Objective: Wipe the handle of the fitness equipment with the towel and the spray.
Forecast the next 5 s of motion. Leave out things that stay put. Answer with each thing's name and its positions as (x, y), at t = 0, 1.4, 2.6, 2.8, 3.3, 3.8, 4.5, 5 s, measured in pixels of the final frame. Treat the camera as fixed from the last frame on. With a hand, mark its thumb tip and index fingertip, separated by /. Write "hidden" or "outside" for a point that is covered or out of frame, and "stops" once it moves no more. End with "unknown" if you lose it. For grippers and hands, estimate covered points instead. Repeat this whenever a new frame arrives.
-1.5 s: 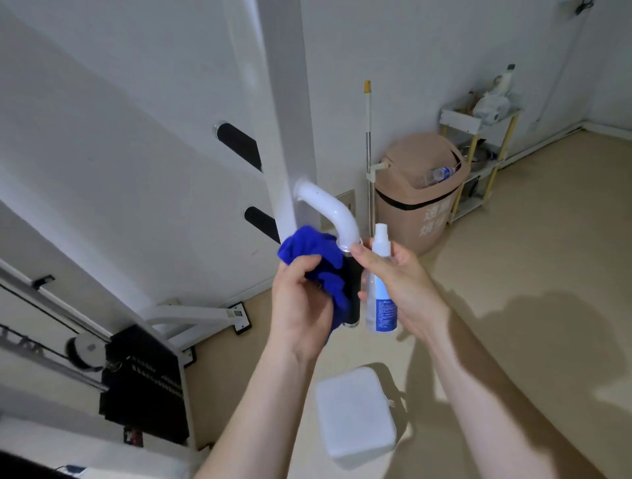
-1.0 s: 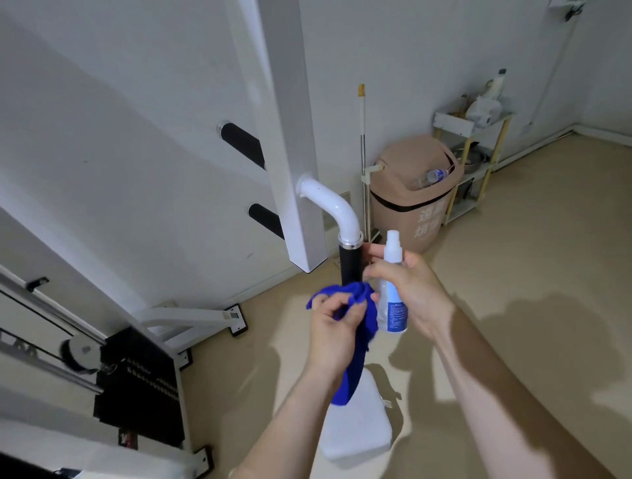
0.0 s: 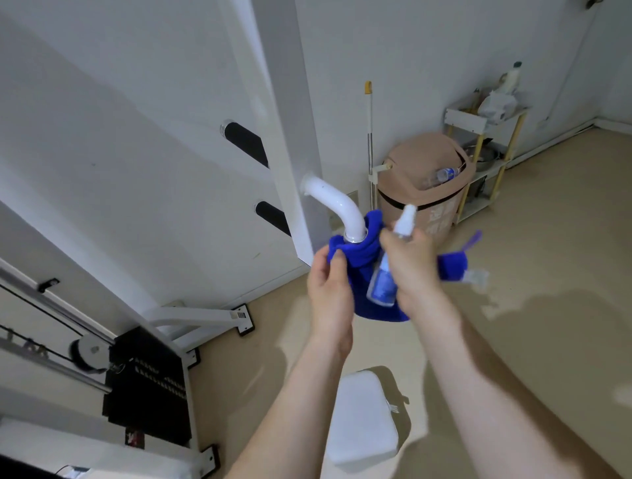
blue towel: (362, 272) (160, 393) (216, 317) (212, 305) (211, 279) (252, 224) (285, 241) (253, 210)
small spray bottle with blue label: (391, 259) (206, 373) (246, 267) (241, 265) (247, 285) (272, 271) (307, 250) (310, 248)
left hand: (343, 255)/(354, 249) (177, 342)/(162, 347) (242, 299)/(249, 288) (240, 297)/(246, 286) (226, 246)/(229, 238) (251, 200)/(249, 181) (280, 238)/(302, 220) (252, 209)/(262, 190)
right hand: (382, 232)/(382, 229) (180, 326)/(195, 346) (264, 229)/(243, 250) (247, 216)/(230, 251) (272, 242)/(250, 268) (279, 237)/(284, 256) (297, 240)/(325, 221) (297, 242)/(327, 222)

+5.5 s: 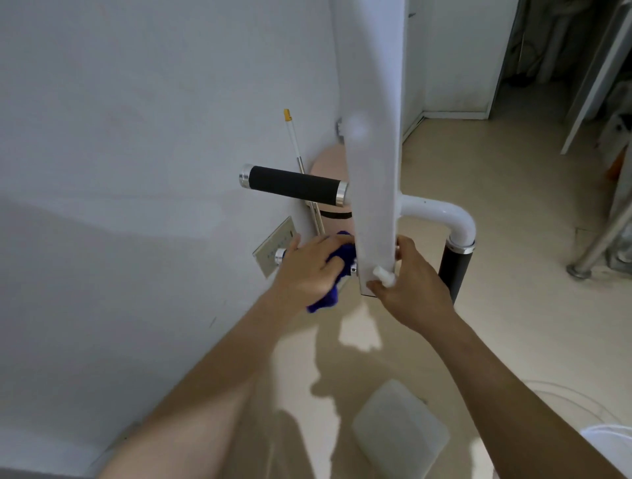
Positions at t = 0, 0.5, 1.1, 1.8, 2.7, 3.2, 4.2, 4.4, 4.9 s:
blue towel: (336, 272) (266, 273) (321, 399) (274, 348) (233, 317) (245, 174) (294, 233) (318, 200) (267, 184)
small spray bottle with blue label: (387, 279) (381, 279) (350, 292) (301, 269) (301, 266) (321, 259) (330, 266) (332, 261) (349, 251)
left hand: (334, 256)/(349, 245) (309, 271)/(321, 251) (377, 353)/(382, 323) (305, 305)/(313, 289) (269, 280)/(273, 231) (231, 77)/(227, 64) (315, 205)/(334, 189) (306, 194)/(318, 175) (260, 183)/(263, 160)
right hand: (366, 281)/(386, 242) (363, 279)/(383, 245) (322, 245)/(350, 288) (284, 194)/(272, 248) (308, 188)/(288, 239) (328, 183)/(309, 229) (320, 198)/(308, 251) (328, 196)/(312, 247) (352, 178)/(319, 229)

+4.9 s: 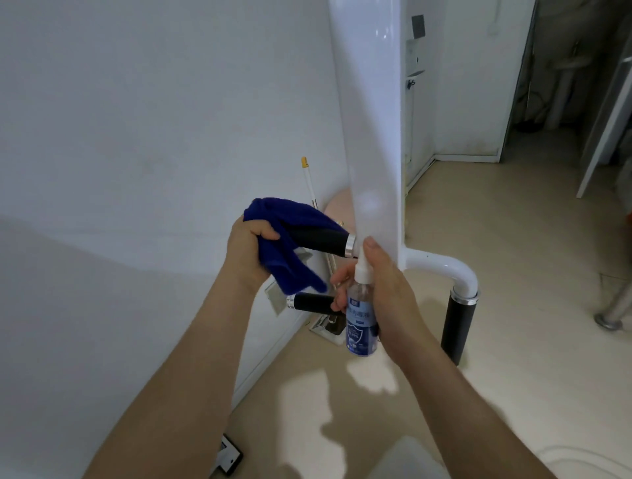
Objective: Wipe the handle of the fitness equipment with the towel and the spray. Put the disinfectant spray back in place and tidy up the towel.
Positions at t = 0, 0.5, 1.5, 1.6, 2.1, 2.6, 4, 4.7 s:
blue towel: (284, 237) (289, 245) (371, 302) (371, 323) outside outside outside outside
small spray bottle with blue label: (361, 308) (351, 322) (440, 358) (447, 363) (583, 420) (545, 451) outside outside
left hand: (279, 237)/(282, 215) (277, 250)/(289, 239) (368, 311)/(371, 291) (371, 334)/(372, 304) (572, 407)/(609, 431) outside outside outside
right hand: (364, 238)/(332, 284) (348, 249)/(328, 300) (407, 318)/(420, 285) (414, 327)/(420, 294) (576, 444)/(550, 436) (549, 469)/(525, 449) outside outside

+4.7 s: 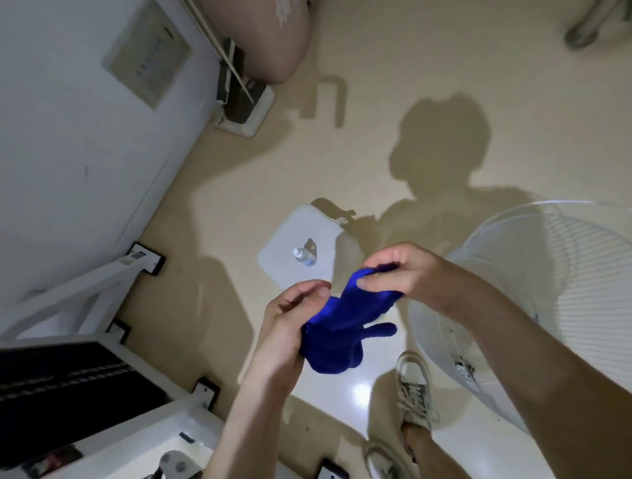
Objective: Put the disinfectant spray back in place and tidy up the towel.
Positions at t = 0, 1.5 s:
blue towel: (341, 324) outside
left hand: (331, 296)/(336, 289) (603, 351)/(600, 354)
right hand: (357, 286)/(366, 292) outside

